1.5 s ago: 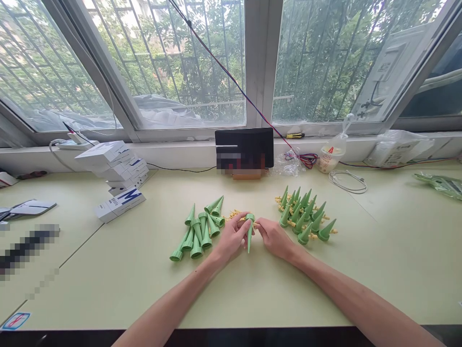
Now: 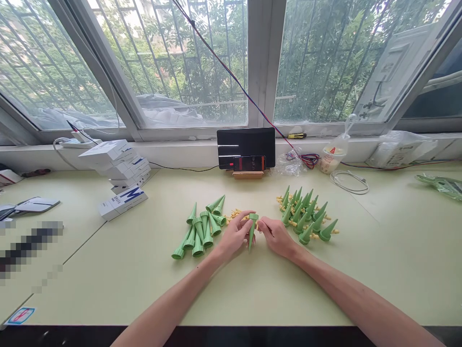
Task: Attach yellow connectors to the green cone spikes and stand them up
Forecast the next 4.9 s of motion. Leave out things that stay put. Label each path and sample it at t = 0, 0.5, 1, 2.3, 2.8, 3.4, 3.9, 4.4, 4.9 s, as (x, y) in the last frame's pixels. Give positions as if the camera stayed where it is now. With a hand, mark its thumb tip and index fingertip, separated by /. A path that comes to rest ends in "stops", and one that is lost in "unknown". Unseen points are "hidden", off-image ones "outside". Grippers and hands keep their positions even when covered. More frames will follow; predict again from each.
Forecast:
green cone spike: (252, 230) (251, 233) (251, 234) (252, 229) (252, 229) (251, 228) (252, 241) (251, 237) (251, 237)
left hand: (255, 220)/(257, 213) (257, 223)/(260, 215) (258, 225)/(260, 216) (254, 221)/(254, 215) (255, 223)/(255, 218) (254, 220)/(253, 216) (255, 228)/(254, 228) (253, 224)/(252, 223) (243, 216)/(243, 219)
right hand: (260, 222)/(262, 234) (258, 224)/(263, 236) (257, 225)/(265, 238) (258, 224)/(260, 232) (257, 223)/(262, 233) (258, 220)/(262, 231) (261, 216)/(263, 226) (261, 217)/(263, 226) (263, 219)/(256, 214)

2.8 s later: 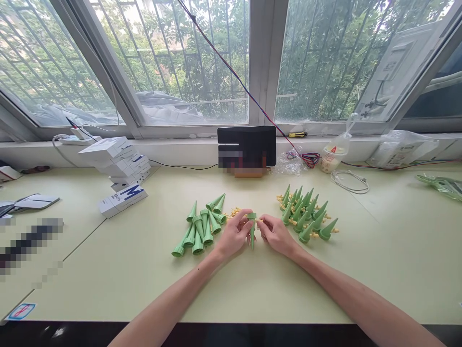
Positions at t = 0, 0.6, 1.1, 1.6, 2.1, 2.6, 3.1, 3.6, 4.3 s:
green cone spike: (252, 227) (251, 226) (252, 239) stops
left hand: (255, 222)/(255, 216) (254, 219)/(253, 214) (255, 227)/(254, 226) (253, 222)/(252, 222) (243, 215)/(243, 218) stops
right hand: (257, 221)/(262, 231) (258, 218)/(261, 229) (261, 214)/(263, 224) (261, 216)/(263, 225) (263, 217)/(256, 213) (262, 220)/(253, 216) (261, 219)/(256, 216) (264, 217)/(256, 219) (263, 218)/(260, 222)

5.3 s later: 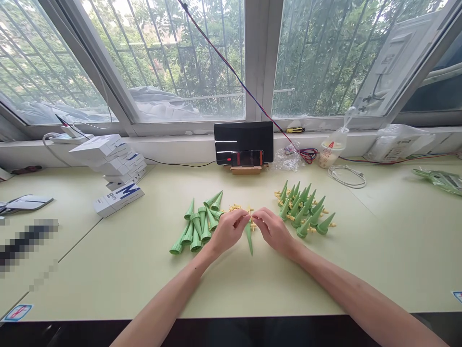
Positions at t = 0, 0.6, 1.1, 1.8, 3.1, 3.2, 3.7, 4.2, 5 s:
green cone spike: (248, 233) (248, 233) (248, 233) (248, 233) (249, 233) (249, 233) (248, 227) (247, 224) (245, 220)
yellow connector: (251, 216) (251, 216) (256, 211) (253, 213) (258, 210) stops
left hand: (248, 216)/(247, 225) (248, 218)/(246, 228) (245, 215)/(240, 227) (249, 220)/(250, 222) (251, 220)/(249, 219) (251, 221)/(249, 221) (247, 215)/(250, 215) (247, 213)/(248, 213) (246, 208)/(245, 208)
right hand: (257, 220)/(251, 221) (256, 220)/(250, 220) (261, 215)/(256, 213) (258, 218)/(254, 216) (260, 214)/(257, 212) (259, 214)/(257, 213) (262, 211)/(259, 210) (262, 211)/(259, 210) (259, 213)/(257, 213)

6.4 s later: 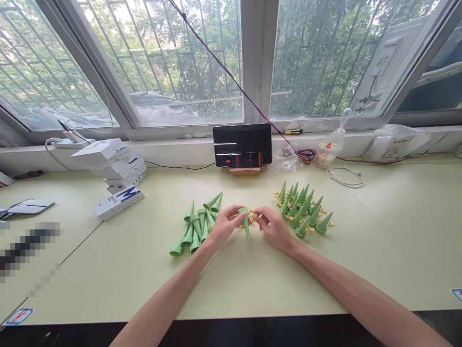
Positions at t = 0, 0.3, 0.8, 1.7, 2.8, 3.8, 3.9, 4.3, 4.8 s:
right hand: (255, 217)/(253, 216) (255, 216)/(253, 216) (255, 217)/(251, 219) (256, 217)/(254, 221) (256, 216)/(254, 216) (256, 215)/(262, 227) (256, 215)/(263, 228) (255, 217)/(254, 219) (255, 217)/(255, 221)

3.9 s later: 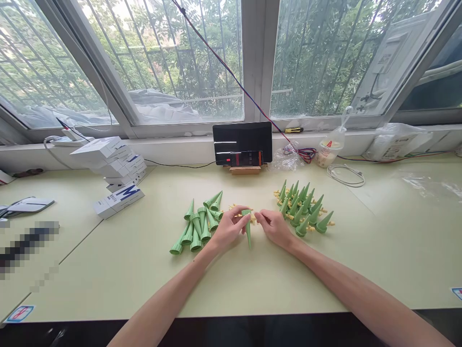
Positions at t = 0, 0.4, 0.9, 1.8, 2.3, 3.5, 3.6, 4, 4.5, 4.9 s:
right hand: (256, 213)/(263, 226) (255, 216)/(254, 218) (255, 216)/(255, 220) (256, 215)/(255, 220) (257, 214)/(260, 225) (256, 215)/(259, 226) (256, 214)/(261, 227) (254, 217)/(253, 216) (256, 216)/(254, 220) (255, 217)/(252, 222)

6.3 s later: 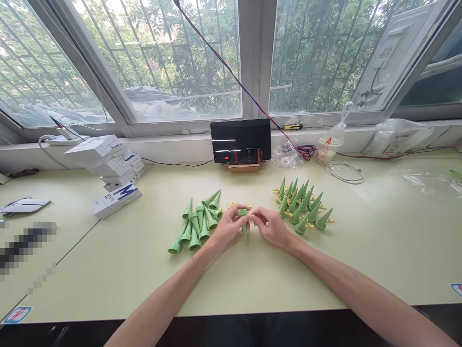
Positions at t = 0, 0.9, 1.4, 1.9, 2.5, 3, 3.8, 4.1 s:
right hand: (252, 217)/(249, 221) (253, 215)/(252, 224) (253, 216)/(250, 221) (254, 214)/(254, 225) (253, 215)/(253, 224) (254, 213)/(258, 227) stops

